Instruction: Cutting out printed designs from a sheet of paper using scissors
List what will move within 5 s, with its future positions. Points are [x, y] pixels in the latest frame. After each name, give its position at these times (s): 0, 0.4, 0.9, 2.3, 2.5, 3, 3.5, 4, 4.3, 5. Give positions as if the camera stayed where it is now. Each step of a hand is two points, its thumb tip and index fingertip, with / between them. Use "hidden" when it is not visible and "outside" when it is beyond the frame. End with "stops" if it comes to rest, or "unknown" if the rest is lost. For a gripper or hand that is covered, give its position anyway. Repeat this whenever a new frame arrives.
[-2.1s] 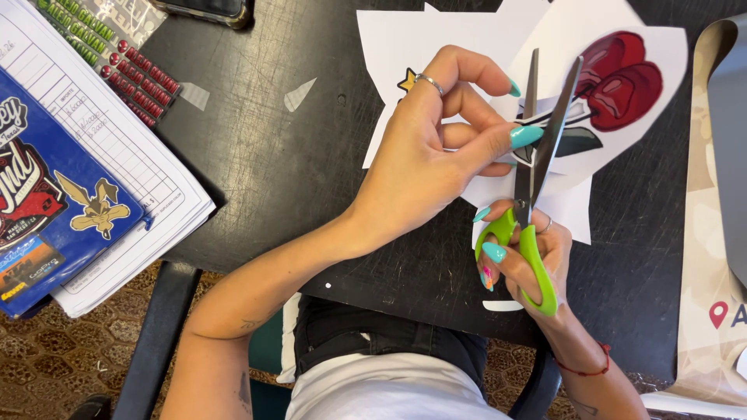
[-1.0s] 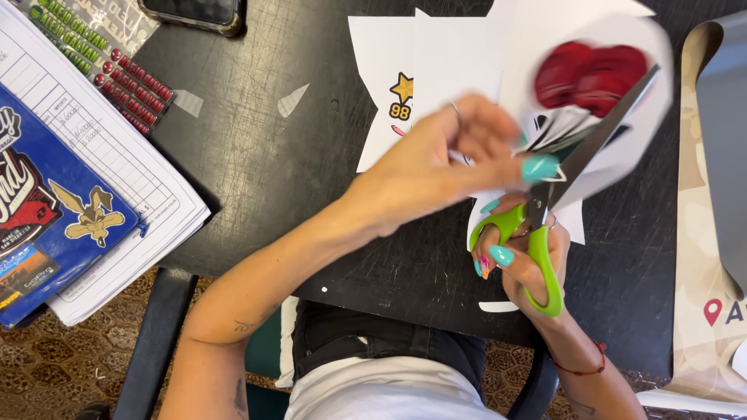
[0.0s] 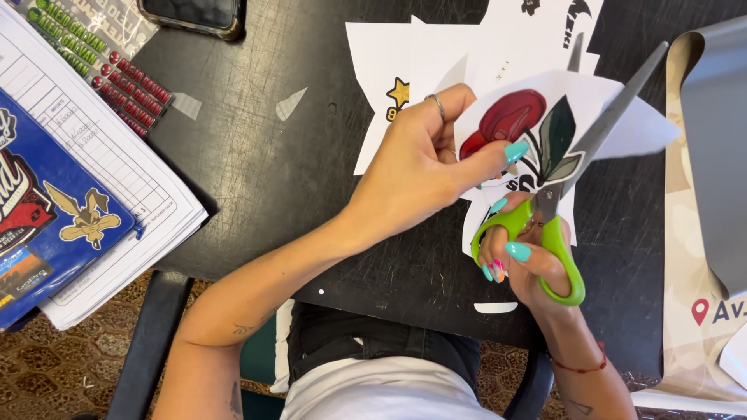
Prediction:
green-handled scissors: [547, 198] [552, 199] [555, 196] [537, 195] [535, 194] [532, 194] [532, 191] [560, 194] stops
paper with red cherry print: [531, 134] [541, 140] [544, 133] [515, 104] [513, 103] [507, 101] [509, 99] [540, 142] [540, 143] [546, 131]
left hand: [507, 152]/[484, 152] [518, 156]/[488, 163] [516, 148]/[485, 147] [493, 105]/[482, 93] [493, 103]/[478, 94] [485, 101]/[473, 88] [490, 100]/[475, 97] [525, 184]/[496, 197] [527, 187]/[500, 203] [521, 174]/[503, 188]
right hand: [513, 245]/[499, 209] [508, 235]/[508, 207] [511, 233]/[509, 209] [501, 233]/[494, 220] [499, 234]/[494, 220] [497, 233]/[492, 221] [499, 232]/[494, 218] [512, 236]/[512, 212] [515, 236]/[522, 205] [515, 236]/[519, 207]

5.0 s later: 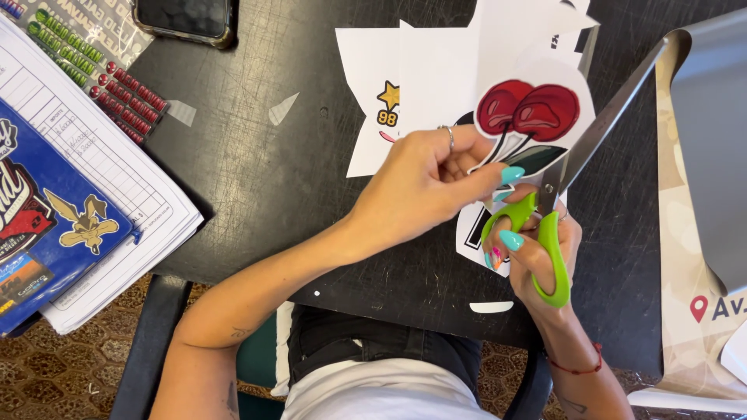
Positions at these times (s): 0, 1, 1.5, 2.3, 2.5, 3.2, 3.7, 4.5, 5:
green-handled scissors: [549, 190] [519, 200] [510, 201] [512, 201] [513, 200] [525, 205] [537, 207] [531, 200] [528, 196]
paper with red cherry print: [525, 128] [520, 112] [512, 114] [517, 126] [517, 126] [505, 154] [516, 167] [507, 155] [502, 151]
left hand: [503, 171]/[486, 186] [476, 127]/[474, 135] [473, 115]/[469, 126] [487, 129]/[479, 143] [487, 131]/[480, 144] [497, 136]/[477, 140] [493, 163]/[446, 170] [485, 145]/[448, 158] [494, 137]/[448, 154]
right hand: [503, 234]/[507, 205] [482, 249]/[484, 222] [480, 252]/[476, 225] [477, 250]/[474, 216] [479, 250]/[480, 220] [491, 256]/[487, 223] [495, 244]/[498, 244] [495, 236]/[490, 219] [493, 235]/[490, 222]

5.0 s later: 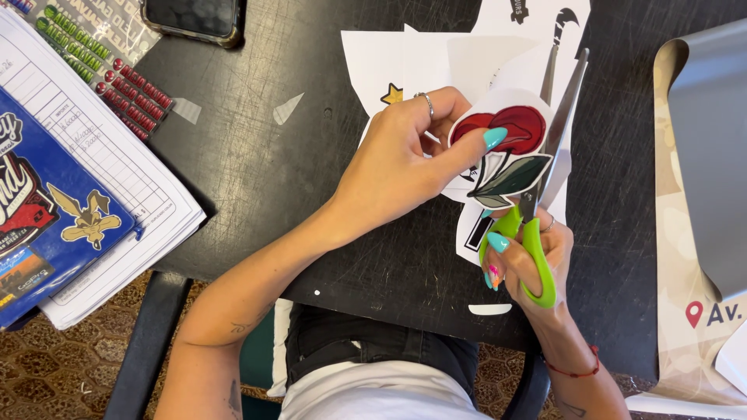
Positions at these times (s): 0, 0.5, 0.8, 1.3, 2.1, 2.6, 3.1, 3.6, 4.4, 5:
green-handled scissors: [529, 198] [525, 197] [521, 197] [517, 198] [542, 192] [542, 191] [541, 190] [541, 191] [533, 194] [526, 197]
paper with red cherry print: [505, 152] [495, 145] [489, 142] [482, 135] [518, 154] [517, 146] [515, 138] [511, 134] [500, 119] [488, 111]
left hand: [498, 138]/[453, 154] [481, 125]/[451, 144] [474, 119]/[452, 140] [470, 114]/[442, 133] [503, 167]/[458, 186] [498, 163]/[466, 181] [497, 152]/[457, 174] [497, 143]/[481, 168] [487, 122]/[479, 140] [472, 112]/[460, 122]
right hand: [494, 235]/[491, 223] [491, 235]/[486, 219] [489, 235]/[483, 220] [487, 236]/[480, 222] [498, 231]/[502, 201] [500, 230]/[502, 206] [503, 232]/[502, 207] [502, 231]/[501, 209] [496, 231]/[494, 214] [491, 236]/[488, 222]

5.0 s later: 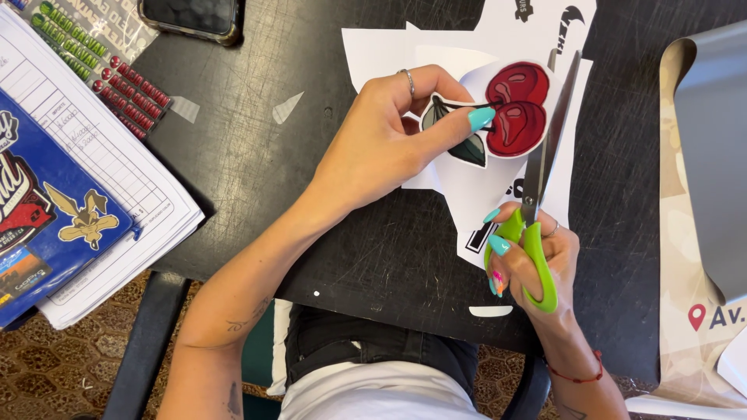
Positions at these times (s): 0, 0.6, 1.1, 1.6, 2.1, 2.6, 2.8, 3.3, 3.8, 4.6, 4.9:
green-handled scissors: [530, 201] [526, 203] [535, 202] [532, 201] [527, 200] [532, 202] [542, 204] [547, 202] [545, 201] [541, 197] [538, 197]
paper with red cherry print: [493, 114] [489, 119] [508, 145] [501, 139] [494, 133] [504, 148] [517, 155] [523, 162] [516, 156] [506, 148] [500, 146]
left hand: [476, 115]/[463, 125] [471, 109]/[469, 119] [488, 136]/[488, 147] [490, 125]/[465, 141] [484, 118]/[477, 126] [491, 132]/[482, 139] [490, 149]/[489, 154] [499, 167]/[488, 166] [494, 157]/[482, 160] [475, 145]/[477, 146] [481, 133]/[481, 130]
right hand: [494, 240]/[491, 225] [490, 249]/[484, 219] [496, 246]/[495, 211] [493, 244]/[491, 216] [489, 242]/[487, 218] [496, 247]/[490, 213] [504, 244]/[497, 215] [508, 239]/[509, 213] [507, 239]/[502, 214] stops

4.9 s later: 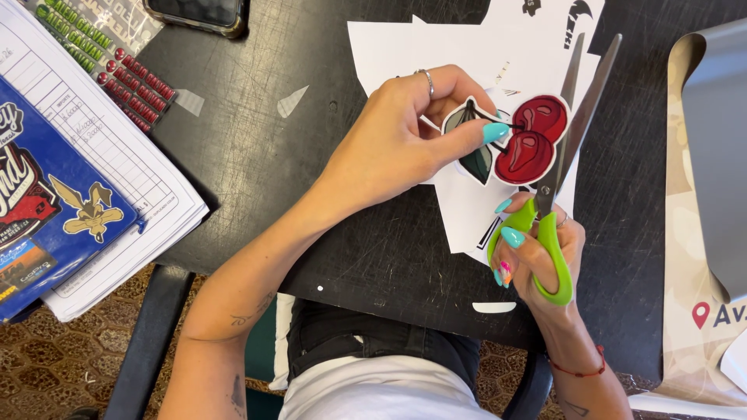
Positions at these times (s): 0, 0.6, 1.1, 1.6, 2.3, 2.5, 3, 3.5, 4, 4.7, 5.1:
green-handled scissors: [545, 192] [540, 192] [536, 191] [532, 185] [608, 172] [660, 172] outside outside outside [622, 131] [671, 89]
paper with red cherry print: [508, 140] [499, 132] [493, 127] [484, 109] [444, 117] [421, 93] [393, 14] outside stops
paper with soccer ball print: [499, 121] [499, 121] [499, 121] [499, 121] [499, 121] [499, 121] [499, 121] [572, 155] [589, 126] hidden hidden
paper with star, 98 and apple prints: [395, 100] [395, 100] [395, 100] [395, 100] [395, 100] [395, 100] [395, 100] [467, 192] [450, 162] stops
left hand: [490, 126]/[489, 123] [483, 113]/[483, 110] [481, 105]/[477, 101] [475, 82]/[460, 95] [460, 73]/[426, 111] [455, 28]/[405, 71] [561, 133]/[574, 95] [481, 177]/[543, 114] [516, 111]/[509, 95] outside outside
right hand: [509, 231]/[504, 212] [506, 230]/[500, 214] [502, 231]/[496, 215] [500, 231]/[494, 210] [559, 216]/[560, 196] [600, 211]/[597, 195] [711, 195]/[711, 181] [714, 212]/[715, 193] [705, 195]/[702, 183] [578, 197]/[601, 164] [608, 148]/[608, 116]

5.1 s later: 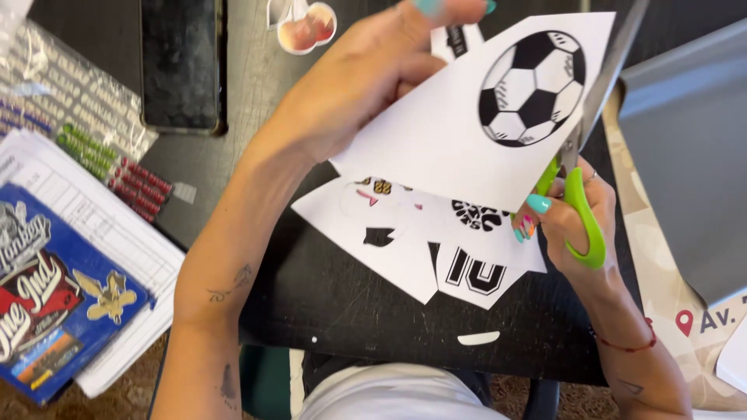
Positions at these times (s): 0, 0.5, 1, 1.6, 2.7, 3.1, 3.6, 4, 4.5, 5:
green-handled scissors: [570, 152] [616, 142] [514, 195] [513, 199] [516, 197] [513, 197] [510, 199] [506, 199] [503, 201] [499, 203]
paper with soccer ball print: [490, 114] [559, 71] [454, 158] [454, 161] [447, 156] [443, 150] [436, 142] [428, 135] [419, 129] [409, 122]
left hand: outside/[478, 14] [516, 132]/[516, 118] [423, 202]/[428, 184] [429, 207]/[437, 193] [414, 203]/[419, 192] [410, 191]/[415, 182] [395, 182]/[394, 182] [390, 175]/[385, 170] [385, 169]/[380, 159] [379, 158]/[371, 144]
right hand: [530, 203]/[528, 174] [553, 189]/[569, 176] [480, 234]/[481, 205] [479, 237]/[477, 215] [485, 238]/[479, 216] [482, 235]/[477, 214] [481, 237]/[475, 218] [479, 240]/[475, 221] [475, 241]/[473, 224] [472, 244]/[469, 227]

